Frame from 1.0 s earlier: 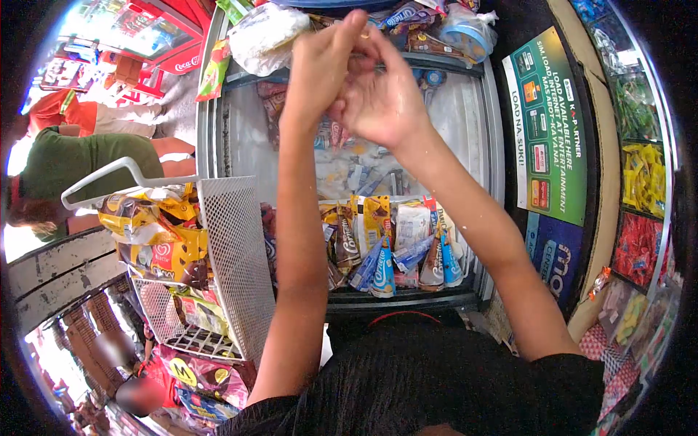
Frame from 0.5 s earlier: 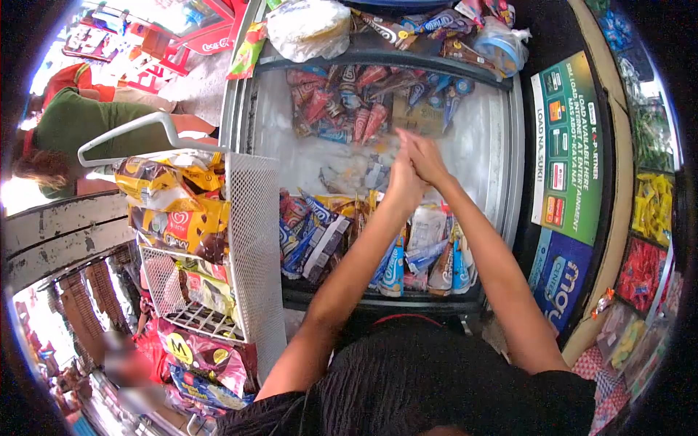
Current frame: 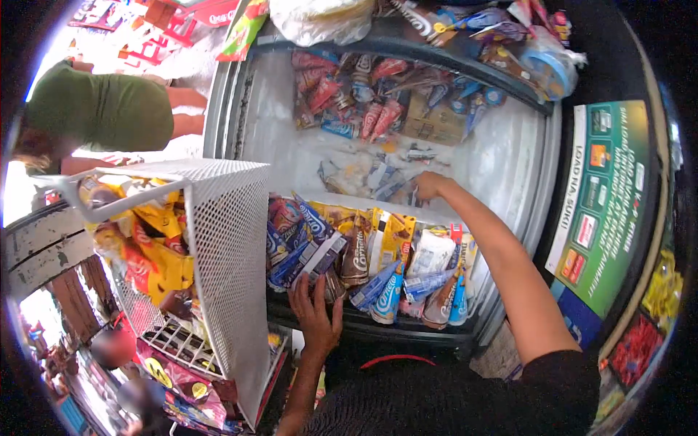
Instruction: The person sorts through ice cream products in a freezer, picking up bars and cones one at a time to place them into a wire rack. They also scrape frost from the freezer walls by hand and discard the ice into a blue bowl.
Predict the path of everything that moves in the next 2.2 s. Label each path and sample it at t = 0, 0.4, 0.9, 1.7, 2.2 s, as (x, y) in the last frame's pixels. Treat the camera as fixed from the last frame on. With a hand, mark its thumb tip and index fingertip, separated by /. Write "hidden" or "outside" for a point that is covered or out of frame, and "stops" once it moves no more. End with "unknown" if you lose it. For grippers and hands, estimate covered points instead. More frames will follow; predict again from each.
left hand: (337, 299)/(324, 276) (342, 303)/(330, 281) (337, 305)/(326, 288) stops
right hand: (416, 194)/(416, 190) (377, 194)/(374, 188) (347, 191)/(336, 189) (356, 202)/(346, 198) (311, 173)/(310, 173)

